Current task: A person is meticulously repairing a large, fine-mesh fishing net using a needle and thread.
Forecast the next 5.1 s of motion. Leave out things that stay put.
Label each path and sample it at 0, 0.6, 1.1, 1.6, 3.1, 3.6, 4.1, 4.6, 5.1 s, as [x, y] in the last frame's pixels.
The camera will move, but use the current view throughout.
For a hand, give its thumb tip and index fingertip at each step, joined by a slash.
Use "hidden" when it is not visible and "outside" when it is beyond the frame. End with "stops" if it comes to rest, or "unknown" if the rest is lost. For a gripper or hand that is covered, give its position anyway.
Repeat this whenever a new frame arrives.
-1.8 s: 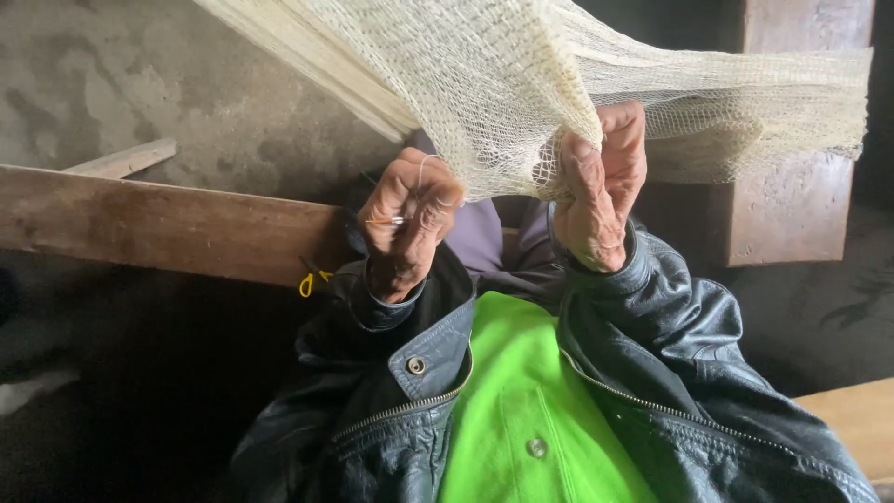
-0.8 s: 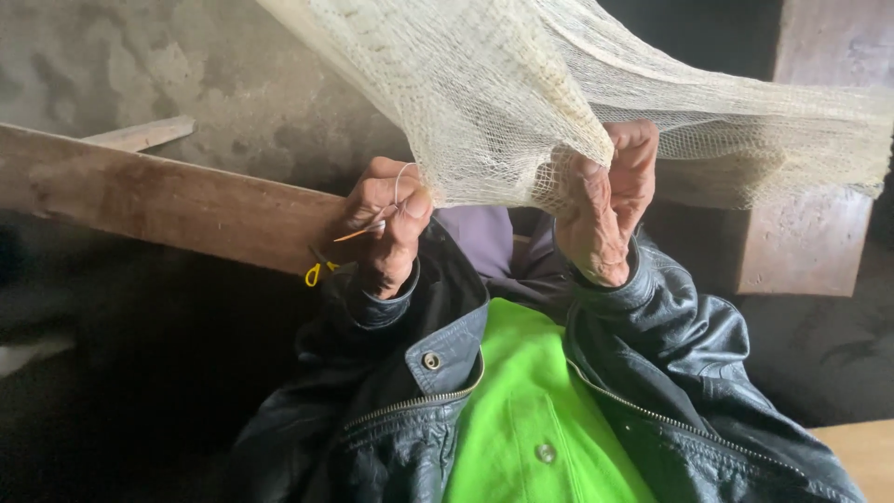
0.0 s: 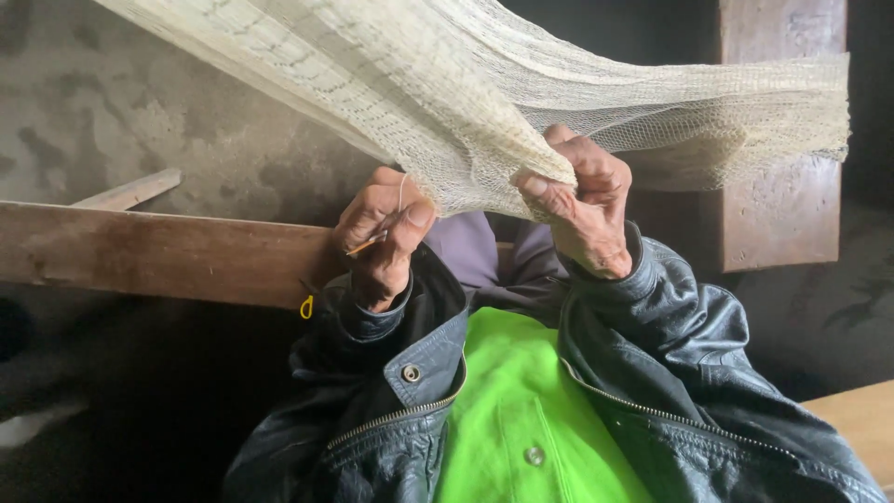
cream fine-mesh fishing net: [468, 98] [469, 95] [465, 96] [460, 85] [461, 89] [460, 92] [464, 72] [455, 81] [455, 88]
slim netting needle with thread: [372, 242] [362, 253] [358, 246] [353, 250] [763, 341] [752, 335] [347, 219] [378, 229] [351, 248]
left hand: [426, 206]/[426, 215] [413, 218]/[408, 226] [409, 213]/[410, 222] [402, 219]/[411, 236] [732, 335]/[740, 351] [718, 329]/[722, 354] [397, 205]/[415, 192] [433, 185]/[431, 198] [388, 207]/[402, 213]
right hand: [517, 181]/[532, 172] [518, 172]/[527, 165] [503, 168]/[510, 168] [500, 173]/[505, 171] [491, 192]/[513, 166] [493, 204]/[507, 160] [544, 163]/[542, 159] [510, 179]/[518, 171] [527, 171]/[539, 161]

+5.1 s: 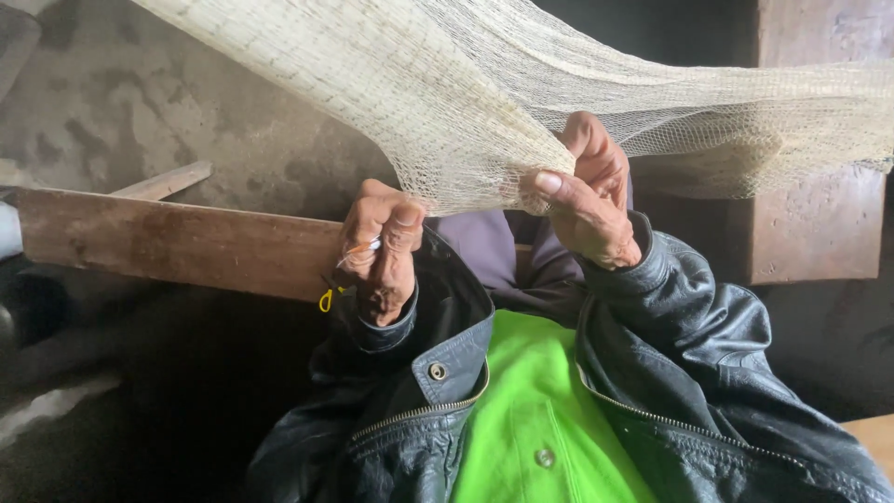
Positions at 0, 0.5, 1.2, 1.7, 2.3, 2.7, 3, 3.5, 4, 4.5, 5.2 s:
cream fine-mesh fishing net: [475, 91] [476, 100] [477, 101] [480, 99] [485, 94] [493, 92] [499, 94] [518, 112] [528, 120] [520, 123] [517, 120]
slim netting needle with thread: [367, 247] [347, 250] [339, 246] [337, 240] [348, 226] [362, 216] [372, 211] [385, 248] [380, 275] [377, 274] [371, 268]
left hand: [405, 208]/[418, 214] [385, 212]/[398, 215] [378, 212]/[391, 216] [377, 209]/[390, 213] [394, 198]/[407, 212] [409, 191]/[420, 205] [420, 185]/[426, 199] [430, 219]/[439, 231] [423, 248]/[433, 258] [418, 245]/[427, 257] [416, 241]/[423, 248]
right hand: [545, 175]/[558, 165] [534, 169]/[550, 165] [503, 197]/[543, 169] [504, 170]/[550, 164] [530, 154]/[567, 117] [535, 158]/[561, 128] [540, 156]/[571, 128] [553, 192]/[583, 195] [550, 204]/[590, 215] [531, 208]/[563, 212] [533, 208]/[544, 175]

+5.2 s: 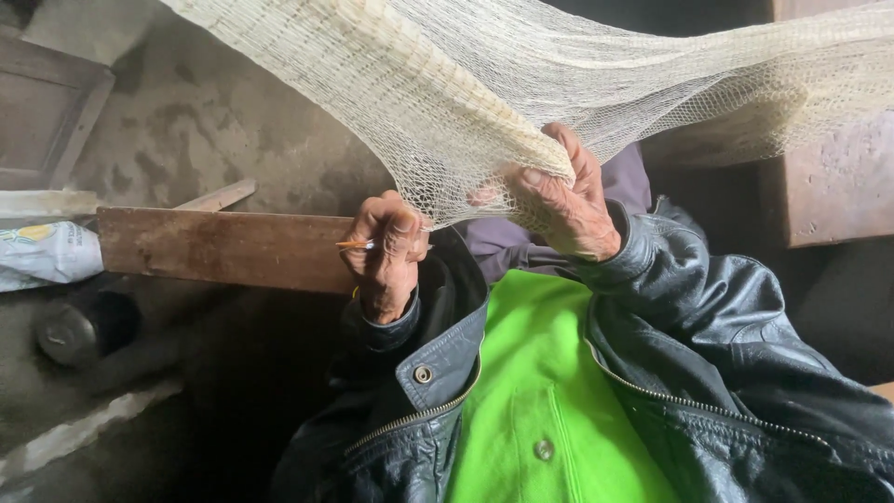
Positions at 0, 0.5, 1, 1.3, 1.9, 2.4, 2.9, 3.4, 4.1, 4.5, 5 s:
slim netting needle with thread: [360, 245] [400, 228] [450, 207] [455, 205] [461, 208] [455, 205] [457, 200] [461, 199] [457, 210] [459, 206] [464, 216]
left hand: [404, 216]/[412, 223] [365, 208]/[399, 214] [445, 214]/[449, 201] [449, 214]/[451, 198] [456, 213]/[460, 202] [456, 209]/[454, 201] [457, 206]/[455, 198] [456, 206]/[454, 195] [457, 213]/[452, 203] [455, 211]/[453, 201] [457, 219]/[458, 210]
right hand: [520, 174]/[533, 141] [510, 185]/[533, 166] [504, 187]/[535, 177] [504, 187]/[537, 179] [500, 191]/[537, 183] [502, 192]/[542, 184] [496, 196]/[537, 187] [501, 187]/[539, 183] [494, 199]/[534, 194] stops

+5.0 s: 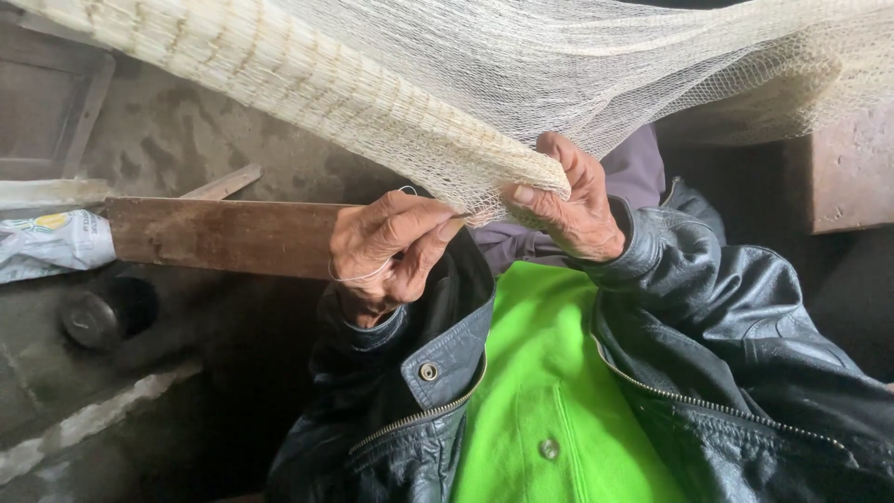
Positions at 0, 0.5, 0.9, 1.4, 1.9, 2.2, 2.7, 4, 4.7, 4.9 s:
cream fine-mesh fishing net: [489, 84] [487, 72] [487, 71] [486, 74] [486, 78] [480, 76] [470, 61] [476, 62] [516, 39] [514, 37]
slim netting needle with thread: [460, 217] [461, 209] [456, 207] [455, 204] [460, 207] [471, 208] hidden [474, 203] [499, 194] [505, 183]
left hand: [453, 220]/[454, 211] [455, 211]/[459, 197] [448, 208]/[452, 196] [450, 204]/[454, 198] [457, 207]/[460, 200] [452, 207]/[465, 213] [446, 220]/[462, 219] [450, 206]/[460, 203] [461, 208]/[474, 191] [462, 205]/[467, 188]
right hand: [498, 194]/[538, 188] [509, 183]/[547, 178] [509, 186]/[553, 180] [509, 190]/[553, 184] [507, 191]/[552, 183] [499, 193]/[541, 187] [529, 172]/[540, 143] [508, 201]/[537, 206] [609, 173]/[582, 179] [639, 151]/[614, 141]

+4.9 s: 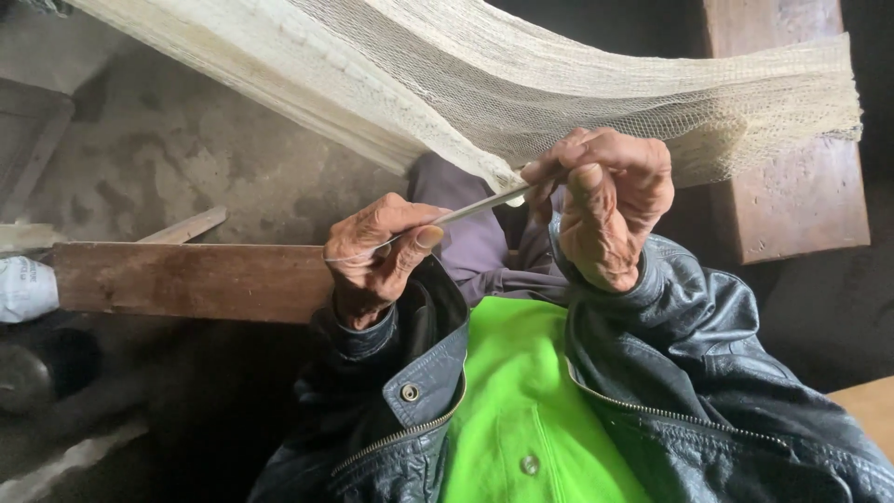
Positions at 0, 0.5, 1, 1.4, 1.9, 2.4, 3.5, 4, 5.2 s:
cream fine-mesh fishing net: [482, 84] [468, 85] [462, 90] [462, 95] [461, 102] [461, 99] [464, 93] [485, 93] [498, 93]
slim netting needle with thread: [478, 207] [514, 166] [542, 136] [581, 163] [559, 250] [551, 259] [549, 245] [557, 248] [563, 241]
left hand: [439, 227]/[443, 213] [411, 204]/[387, 179] [411, 189]/[425, 187] [387, 192]/[394, 195] [387, 198]/[386, 198] [451, 237]/[461, 229] [409, 496]/[450, 494] [510, 237]/[536, 242] [511, 218]/[535, 223]
right hand: [591, 176]/[570, 169] [633, 133]/[631, 123] [660, 94]/[646, 91] [712, 103]/[699, 82] [496, 203]/[483, 193] [482, 214]/[477, 226] [500, 188]/[498, 202] [506, 187]/[508, 203] [498, 185]/[487, 188]

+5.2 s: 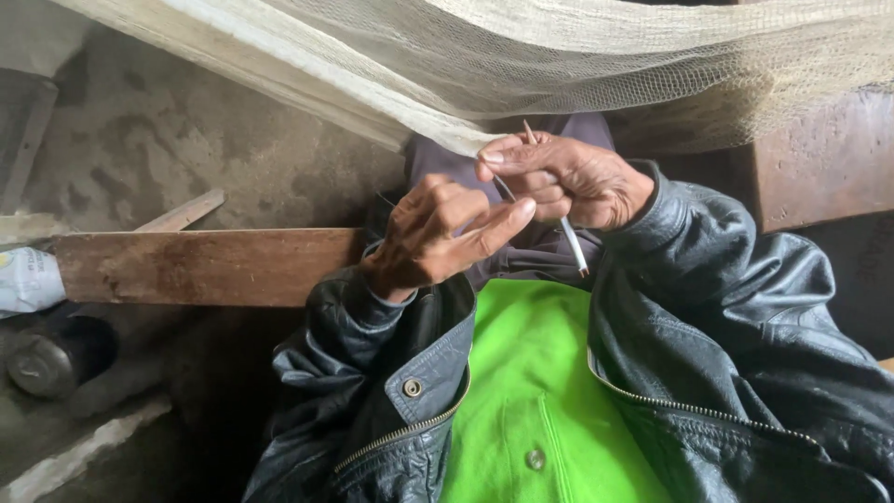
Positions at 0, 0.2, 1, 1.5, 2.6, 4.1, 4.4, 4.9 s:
cream fine-mesh fishing net: [489, 63] [491, 61] [467, 55] [490, 51] stops
slim netting needle with thread: [564, 224] [569, 224] [555, 243] [556, 236] hidden hidden [565, 213] [562, 211]
left hand: [508, 203]/[533, 209] [505, 202]/[529, 204] [441, 200]/[447, 195] [515, 200]/[530, 187] [492, 210]/[504, 195] [480, 183]/[480, 183] stops
right hand: [493, 165]/[482, 169] [497, 168]/[483, 172] [514, 166]/[505, 182] [516, 203]/[511, 203] [529, 218]/[525, 207] [503, 182]/[497, 182] [503, 205]/[505, 201] [491, 190]/[486, 177]

